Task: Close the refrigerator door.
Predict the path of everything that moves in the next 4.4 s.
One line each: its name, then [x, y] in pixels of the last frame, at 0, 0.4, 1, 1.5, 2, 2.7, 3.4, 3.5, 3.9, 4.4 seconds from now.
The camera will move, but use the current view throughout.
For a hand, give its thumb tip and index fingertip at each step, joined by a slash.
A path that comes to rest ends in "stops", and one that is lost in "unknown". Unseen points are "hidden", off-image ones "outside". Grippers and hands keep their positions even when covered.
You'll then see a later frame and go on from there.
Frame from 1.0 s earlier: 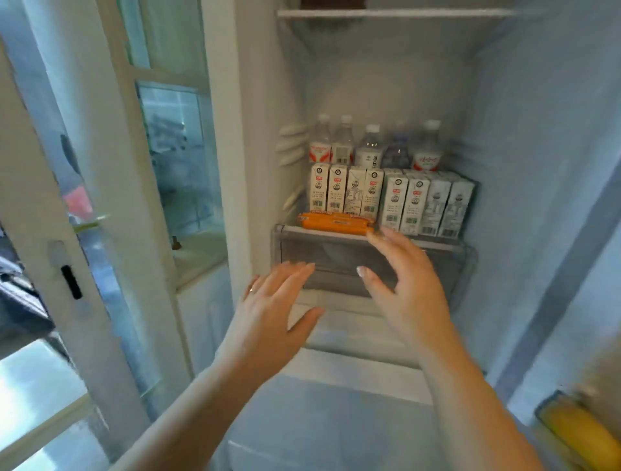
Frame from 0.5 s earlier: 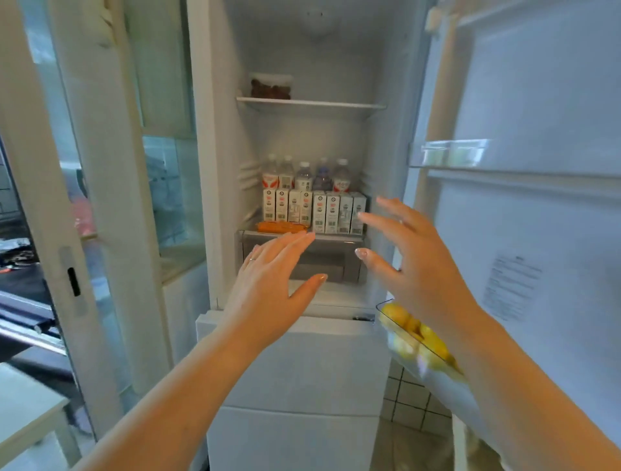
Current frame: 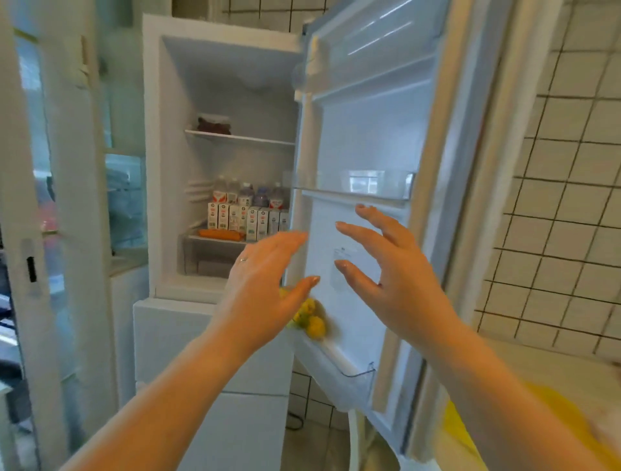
white upper refrigerator door: [378, 214] [378, 214] [380, 209] [305, 209] [259, 188] [241, 184] [249, 186] [251, 186] [260, 184] [271, 183]
left hand: [318, 274]/[307, 226] [469, 316]/[444, 232] [479, 337]/[465, 261] [362, 347]/[319, 267] [183, 324]/[139, 266] [104, 259]/[70, 211] [140, 233]/[115, 196] [144, 233]/[119, 195] [153, 232]/[129, 195] [139, 221]/[127, 188]
right hand: [334, 260]/[333, 218] [484, 229]/[510, 174] [464, 241]/[492, 182] [339, 261]/[349, 191] [175, 246]/[178, 179] [136, 228]/[120, 181] [161, 215]/[150, 181] [163, 214]/[152, 181] [171, 214]/[161, 182] [179, 212]/[165, 182]

